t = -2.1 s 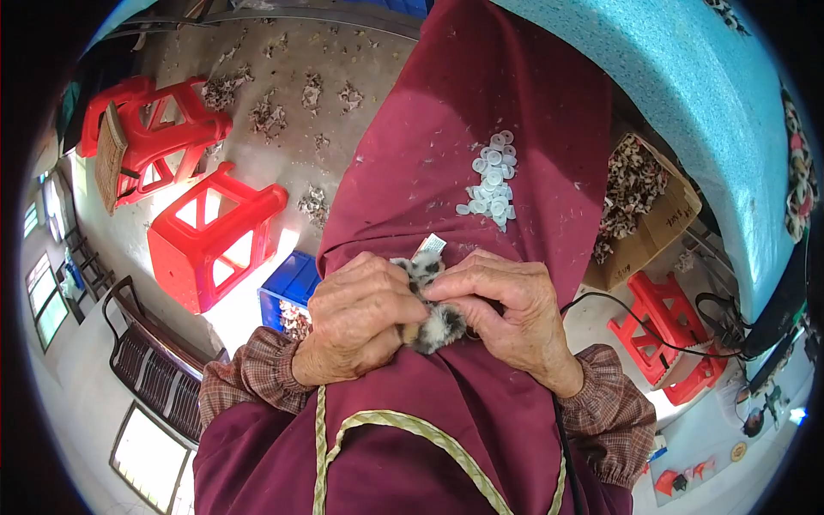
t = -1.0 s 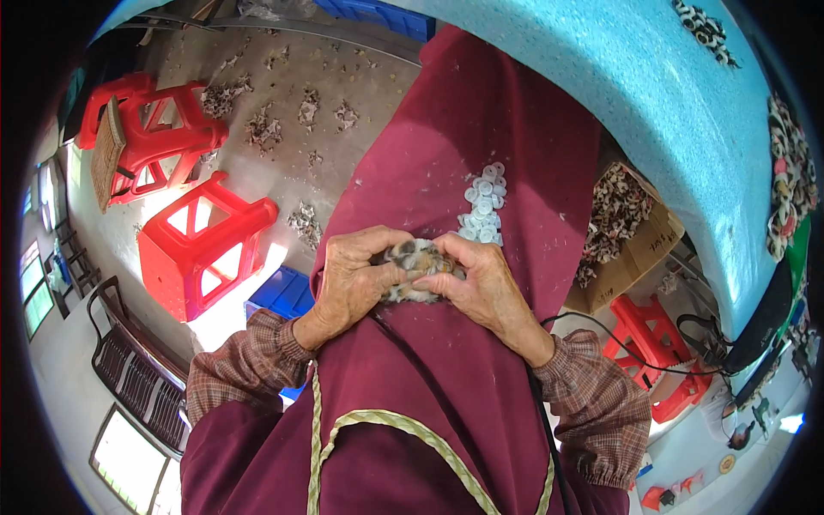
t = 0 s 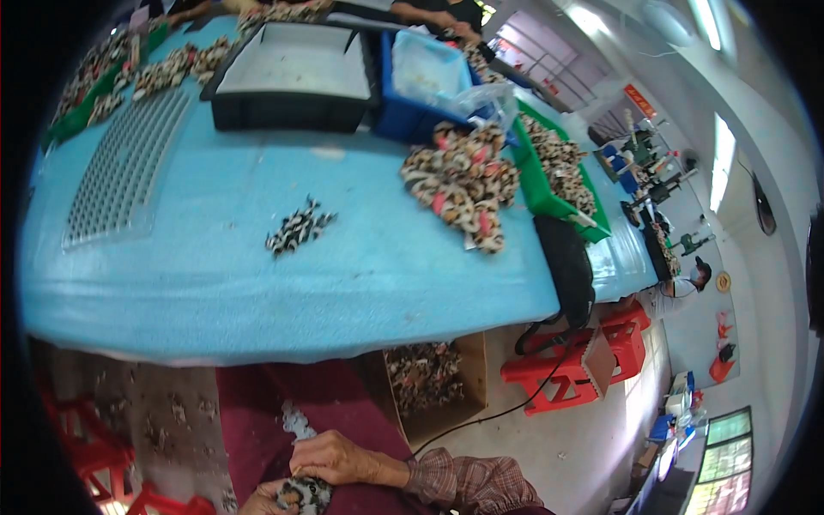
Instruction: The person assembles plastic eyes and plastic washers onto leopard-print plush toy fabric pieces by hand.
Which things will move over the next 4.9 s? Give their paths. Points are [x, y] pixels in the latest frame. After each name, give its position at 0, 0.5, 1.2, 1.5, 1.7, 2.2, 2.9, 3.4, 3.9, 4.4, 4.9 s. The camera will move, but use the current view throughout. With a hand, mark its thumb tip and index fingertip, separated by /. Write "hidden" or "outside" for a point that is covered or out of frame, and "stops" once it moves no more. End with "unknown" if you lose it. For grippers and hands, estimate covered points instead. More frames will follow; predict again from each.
leopard-print plush piece: [304, 496] [304, 476] [301, 445] [303, 443] [303, 446] [297, 439] hidden hidden hidden hidden hidden
leopard-print plush piece: [500, 182] [500, 182] [500, 182] [500, 182] [500, 182] [500, 182] [500, 182] [500, 182] [491, 151] [346, 379] [306, 437]
left hand: [290, 511]/[307, 482] [279, 482]/[295, 451] [292, 471]/[299, 442] [292, 448]/[297, 431] [295, 463]/[308, 446] [284, 438]/[300, 429] [310, 433]/[317, 432] [295, 431]/[298, 436] [277, 433]/[282, 436] [296, 426]/[295, 418] [280, 436]/[279, 427]
right hand: [297, 473]/[296, 467] [296, 468]/[298, 461] [315, 426]/[314, 421] [314, 422]/[314, 418] [312, 426]/[313, 423] [321, 422]/[322, 427] [587, 216]/[580, 214] [467, 224]/[464, 216] [509, 144]/[511, 137] [357, 386]/[353, 375] [296, 424]/[285, 393]

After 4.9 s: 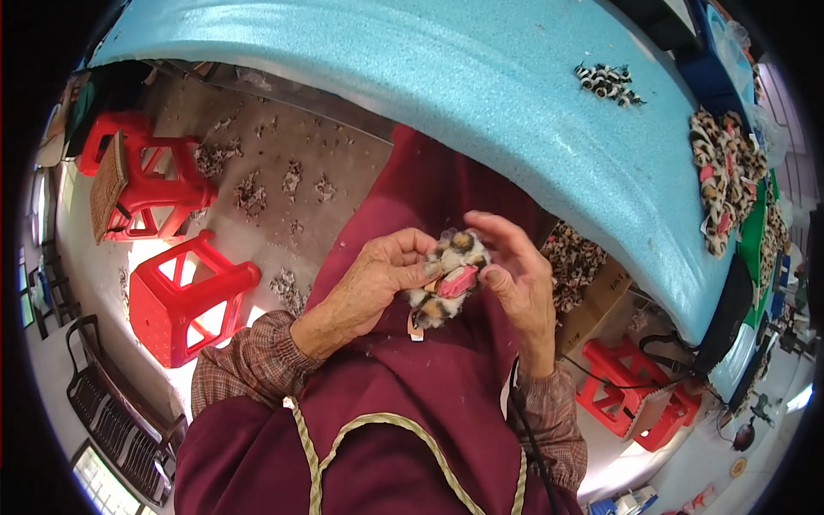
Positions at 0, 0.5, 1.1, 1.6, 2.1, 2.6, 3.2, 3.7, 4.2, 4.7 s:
leopard-print plush piece: [445, 278] [463, 257] [451, 255] hidden hidden hidden [440, 257] [428, 247] [433, 240] [440, 248]
left hand: [436, 262]/[438, 252] [433, 254]/[429, 248] [426, 255]/[447, 252] [411, 259]/[417, 261] [423, 253]/[433, 257] [419, 256]/[431, 252] [428, 253]/[443, 251] [424, 234]/[436, 231] [426, 229]/[437, 226] [433, 232]/[439, 242]
right hand: [479, 264]/[481, 222] [467, 273]/[487, 250] [461, 267]/[462, 257] [433, 271]/[443, 258] [422, 285]/[438, 254] [428, 280]/[445, 271] [434, 260]/[450, 255] [437, 252]/[448, 242] [442, 248]/[449, 231] [452, 249]/[452, 234]

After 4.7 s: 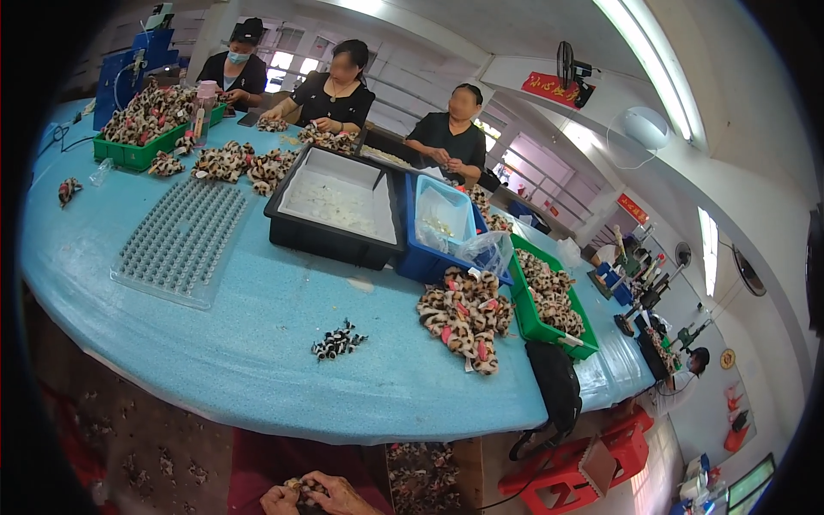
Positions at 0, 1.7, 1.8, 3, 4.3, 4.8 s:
leopard-print plush piece: [303, 494] [302, 478] [303, 478] [318, 480] [320, 498] [318, 500]
left hand: [290, 485]/[298, 490] [296, 473]/[294, 462] [299, 474]/[297, 462] [319, 492]/[307, 479] [313, 497]/[321, 488] [314, 502]/[323, 492]
right hand: [307, 491]/[301, 481] [333, 474]/[332, 466] [331, 474]/[331, 466] [329, 477]/[328, 469] [324, 484]/[317, 478] [327, 479]/[324, 477]

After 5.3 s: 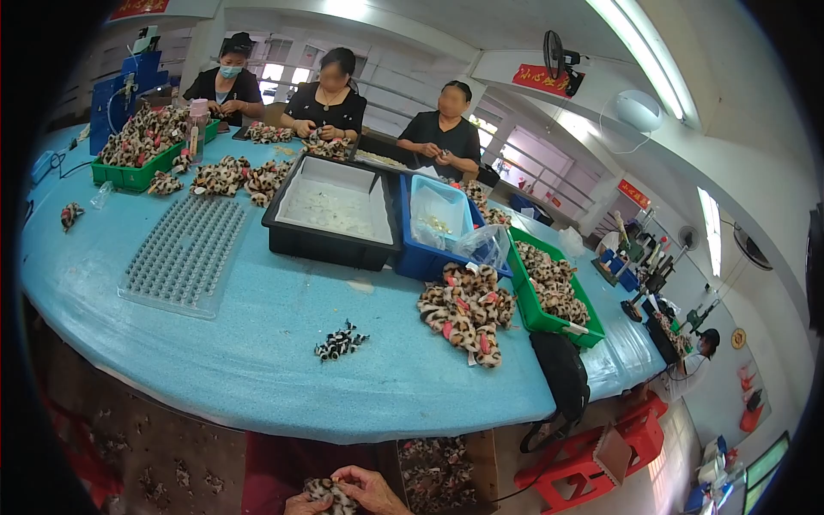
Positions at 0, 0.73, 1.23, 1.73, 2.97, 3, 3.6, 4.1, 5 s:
leopard-print plush piece: [330, 497] [331, 499] [330, 501] [329, 511] [344, 507] [340, 508] outside [334, 510] [338, 510]
left hand: [326, 498]/[332, 490] [331, 499]/[336, 495] outside/[343, 504] outside/[335, 500] [303, 490]/[332, 489] [297, 487]/[329, 486] [322, 504]/[338, 499] [315, 494]/[330, 492] [317, 487]/[335, 490]
right hand: [336, 481]/[334, 479] [335, 483]/[333, 478] [334, 486]/[331, 482] [369, 456]/[358, 448] [338, 479]/[337, 471] [338, 479]/[337, 472] [340, 486]/[336, 476] stops

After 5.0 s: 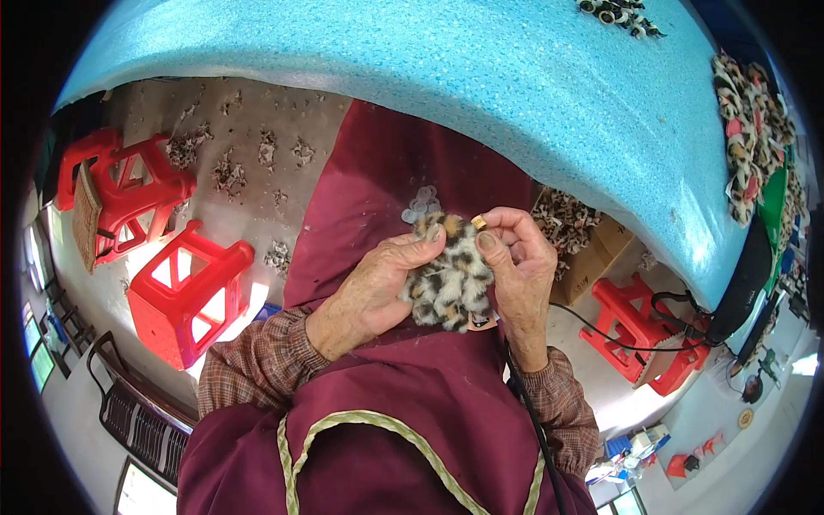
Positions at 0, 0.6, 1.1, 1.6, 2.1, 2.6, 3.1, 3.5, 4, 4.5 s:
leopard-print plush piece: [448, 274] [407, 260] [402, 252] [404, 262] [413, 256] [415, 265] [418, 261] [425, 273] [418, 277] [420, 308]
black plastic toy eye: hidden hidden [645, 40] [650, 46] [523, 261] [442, 270] [447, 265] [449, 271] hidden hidden
left hand: [437, 226]/[461, 235] [394, 227]/[414, 222] [383, 219]/[399, 215] [387, 226]/[404, 222] [392, 214]/[415, 215] [405, 236]/[423, 227] [419, 237]/[434, 233] [433, 283]/[438, 257] [436, 297]/[425, 267] [422, 315]/[432, 291]
right hand: [478, 235]/[483, 219] [585, 212]/[585, 203] [655, 60]/[657, 32] [655, 56]/[655, 44] [525, 260]/[525, 239] [451, 274]/[449, 256] [454, 269]/[453, 255] [458, 272]/[456, 261] [445, 285]/[437, 277] [444, 296]/[435, 278]

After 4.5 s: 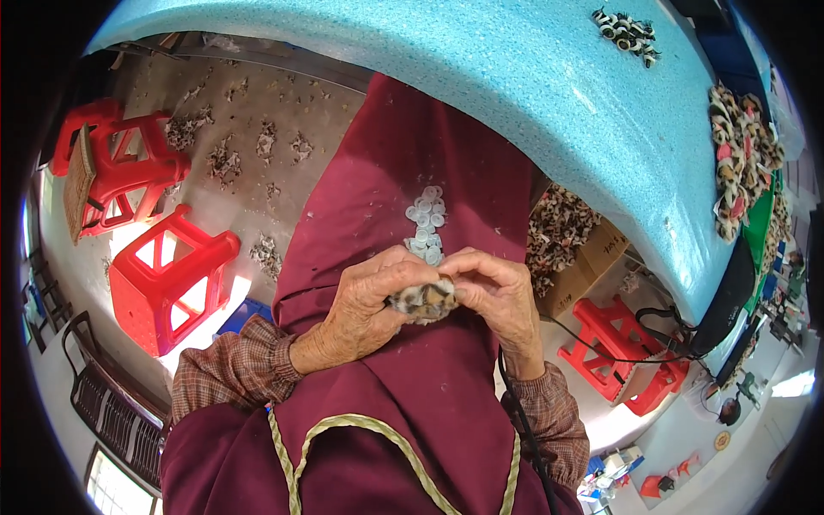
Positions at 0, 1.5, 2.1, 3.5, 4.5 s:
leopard-print plush piece: [424, 299] [399, 372] [400, 364] [386, 303] [393, 231]
translucent plastic washer: hidden [435, 260] [396, 270] hidden hidden
left hand: [425, 307]/[439, 282] [381, 382]/[398, 360] [383, 377]/[383, 362] [378, 287]/[391, 271] [376, 220]/[382, 206]
right hand: [448, 289]/[440, 271] [445, 261]/[443, 254] [397, 273]/[397, 265] [403, 282]/[402, 277] [374, 252]/[391, 245]

